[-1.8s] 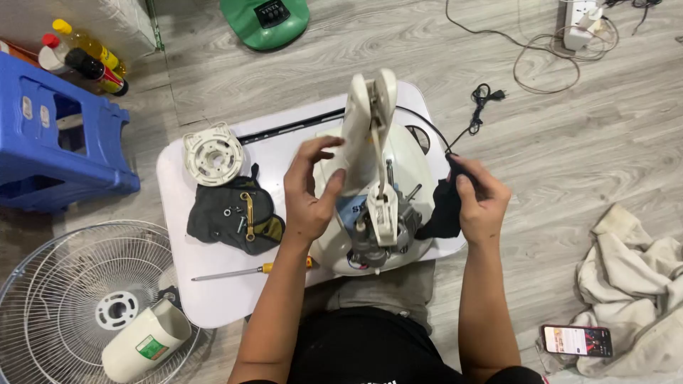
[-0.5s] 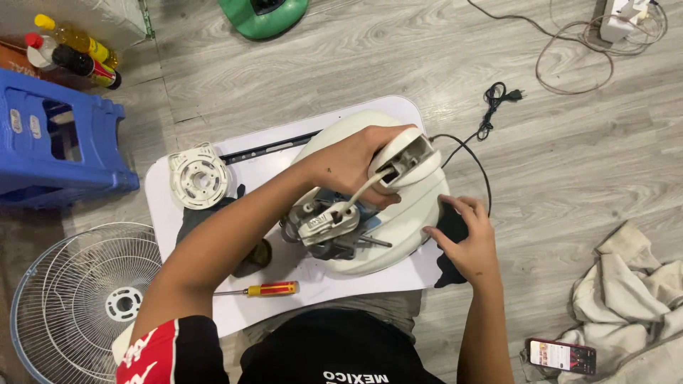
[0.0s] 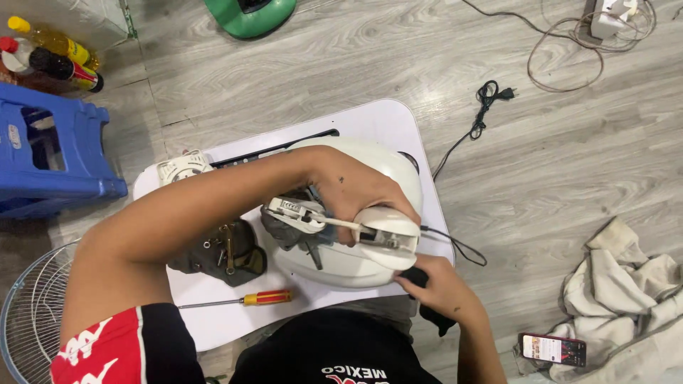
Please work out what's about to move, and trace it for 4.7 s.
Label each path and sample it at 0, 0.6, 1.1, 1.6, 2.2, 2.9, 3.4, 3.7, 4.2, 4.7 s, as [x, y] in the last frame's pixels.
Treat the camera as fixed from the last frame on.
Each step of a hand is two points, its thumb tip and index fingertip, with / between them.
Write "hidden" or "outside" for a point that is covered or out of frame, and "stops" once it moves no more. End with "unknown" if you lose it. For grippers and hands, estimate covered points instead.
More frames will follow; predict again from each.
white fan base with neck and motor: [352, 213] [335, 190] [335, 190] [335, 190] [335, 190] [360, 214] [370, 211] [365, 199] [350, 185] [350, 185]
black cloth: [427, 299] [452, 253] [429, 248] [434, 253] [421, 246] [441, 309] [445, 289] [412, 279] [414, 276] [396, 302]
left hand: [341, 240]/[384, 240] [342, 253]/[366, 172] [368, 261]/[372, 207] [360, 268]/[370, 214] [355, 261]/[363, 210] [404, 249]/[365, 202] [411, 262]/[392, 223] [391, 275]/[392, 235] [325, 295]/[302, 278] [355, 301]/[362, 291]
right hand: [402, 283]/[399, 268] [451, 267]/[473, 268] [417, 260]/[398, 233] [419, 270]/[393, 245] [439, 256]/[401, 235] [470, 271]/[457, 271] [466, 251]/[456, 241] [403, 259]/[399, 245] [415, 279]/[402, 260] [379, 312]/[382, 282]

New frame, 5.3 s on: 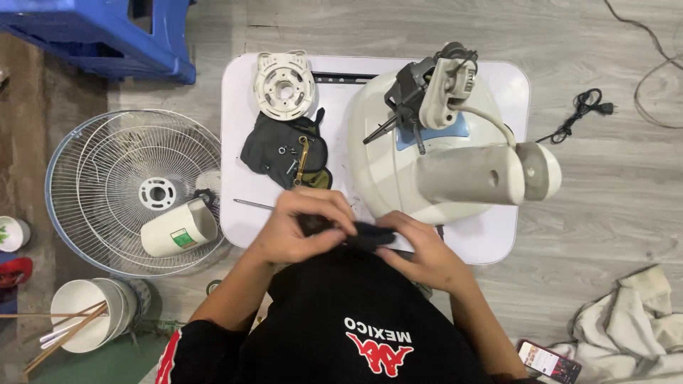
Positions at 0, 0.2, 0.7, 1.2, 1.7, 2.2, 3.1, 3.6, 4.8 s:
black cloth: [365, 236] [255, 205] [173, 208] [279, 217] [184, 187] [285, 209] [366, 245] [299, 194] [330, 216]
red and yellow screwdriver handle: [351, 215] [340, 218] [318, 225] [354, 257] [354, 199] [348, 152] [360, 173] stops
metal screwdriver shaft: [254, 204] [260, 202] [277, 198] [310, 214] [180, 181] [230, 181] [317, 226] [228, 141] [252, 166]
left hand: [347, 238]/[351, 236] [198, 197]/[208, 194] [151, 188]/[146, 179] [247, 209]/[293, 190] [136, 168]/[170, 184] [242, 193]/[244, 202] [333, 239]/[338, 232] [261, 165]/[262, 176] [280, 191]/[290, 191]
right hand: [377, 250]/[374, 231] [319, 227]/[315, 216] [310, 223]/[297, 208] [337, 250]/[327, 229] [344, 219]/[335, 182] [338, 174]/[340, 144] outside/[419, 382] outside [537, 374]/outside

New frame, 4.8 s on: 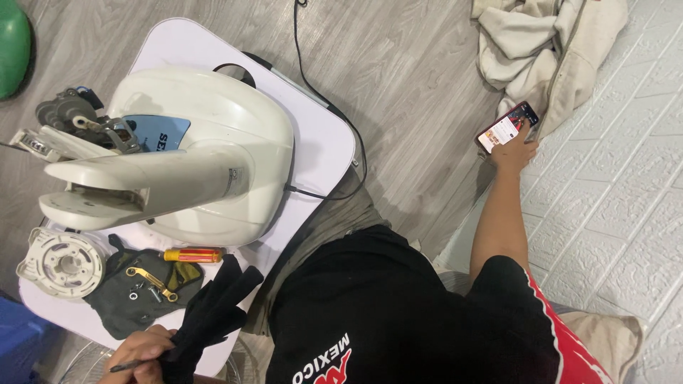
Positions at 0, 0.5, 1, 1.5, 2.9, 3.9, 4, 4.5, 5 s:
black cloth: [216, 309] [214, 315] [227, 285] [200, 285] [134, 293] [175, 315] [182, 316] [197, 302] [203, 283]
metal screwdriver shaft: [128, 366] [139, 368] hidden hidden [174, 285] hidden hidden hidden hidden
left hand: [143, 366]/[159, 348] [156, 365]/[169, 352] [226, 310]/[222, 296] [221, 298]/[215, 282] [119, 309]/[106, 302] [173, 324]/[163, 308] [171, 325]/[161, 309] [156, 312]/[160, 297] [189, 302]/[188, 293]
right hand: [502, 148]/[528, 119] [540, 129]/[548, 119] [276, 294]/[258, 269] [230, 298]/[222, 275] [225, 277]/[199, 271] [239, 287]/[199, 292] [232, 287]/[193, 295] [224, 280]/[185, 278] [251, 275]/[214, 248]

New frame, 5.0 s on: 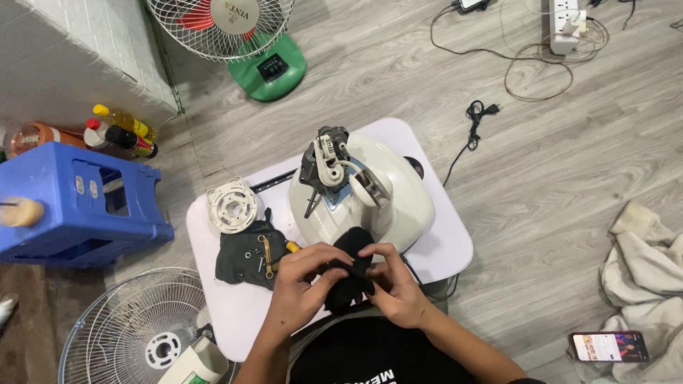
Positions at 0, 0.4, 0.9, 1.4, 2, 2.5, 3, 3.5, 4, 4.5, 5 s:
black cloth: [348, 269] [343, 250] [361, 249] [343, 278] [339, 262] [317, 305] [310, 303] [330, 315] [333, 312] [339, 322] [313, 332]
left hand: [345, 273]/[350, 267] [348, 260]/[350, 249] [357, 241]/[358, 230] [334, 255]/[344, 251] [316, 266]/[338, 258] [315, 279]/[324, 276] [284, 281]/[296, 279] [349, 364]/[355, 354] [313, 320]/[316, 311] [324, 306]/[347, 299] [295, 314]/[312, 302]
right hand: [368, 290]/[362, 252] [389, 290]/[390, 235] [385, 253]/[369, 252] [358, 267]/[365, 251] [357, 230]/[355, 235] [325, 300]/[345, 266] [354, 320]/[340, 316] [359, 319]/[349, 255] [359, 312]/[336, 299] [352, 307]/[340, 296] [343, 365]/[346, 268]

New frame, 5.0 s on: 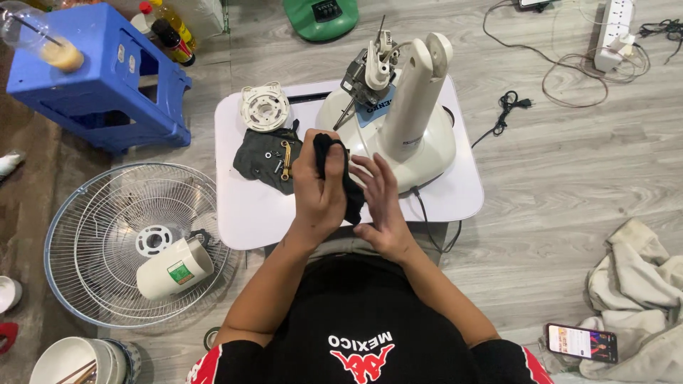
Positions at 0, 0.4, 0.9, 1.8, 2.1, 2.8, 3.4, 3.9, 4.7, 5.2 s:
black cloth: [339, 176] [348, 171] [331, 166] [344, 183] [350, 191] [383, 182] [378, 178] [387, 176] [399, 193] [472, 148]
metal screwdriver shaft: hidden hidden [368, 189] [378, 174] [386, 178] [420, 177] hidden hidden hidden [493, 150]
left hand: [332, 144]/[344, 152] [339, 150]/[357, 163] [308, 138]/[333, 163] [305, 165]/[330, 176] [316, 172]/[340, 182] [353, 157]/[377, 174] [355, 146]/[383, 169] [390, 156]/[406, 153] [402, 206]/[411, 156] [433, 154]/[429, 135]
right hand: [350, 235]/[375, 152] [368, 189]/[346, 194] [379, 189]/[358, 189] [411, 206]/[371, 153] [367, 232]/[363, 213] [428, 184]/[410, 163] [424, 183]/[396, 171] [393, 206]/[410, 151] [402, 200]/[401, 187] [474, 153]/[509, 105]

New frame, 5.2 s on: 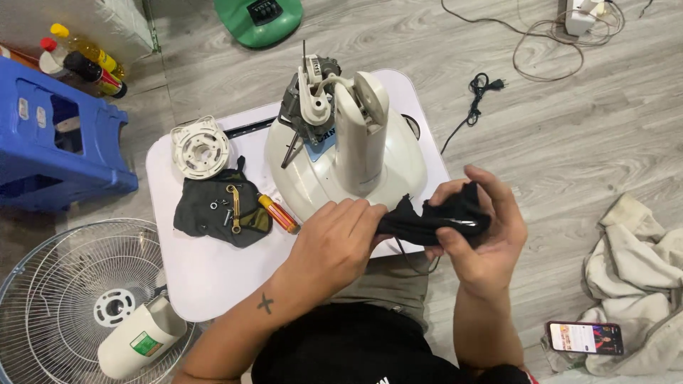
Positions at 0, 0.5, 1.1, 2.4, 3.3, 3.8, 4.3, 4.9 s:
black cloth: [435, 221] [482, 194] [542, 158] [375, 26] [369, 49] [368, 31] [356, 40] [335, 49]
metal screwdriver shaft: [459, 223] [507, 176] [595, 137] hidden hidden hidden hidden hidden
left hand: [393, 229]/[386, 203] [418, 198]/[414, 172] [439, 197]/[431, 165] [383, 160]/[342, 82] [386, 155]/[330, 104] [376, 159]/[323, 105] [381, 168]/[332, 106] [380, 158]/[335, 104]
right hand: [438, 231]/[471, 168] [555, 215]/[608, 139] [488, 167]/[483, 159] [366, 68]/[363, 73] [371, 96]/[386, 89] [355, 80]/[365, 65] [360, 95]/[345, 81] [352, 88]/[344, 88]

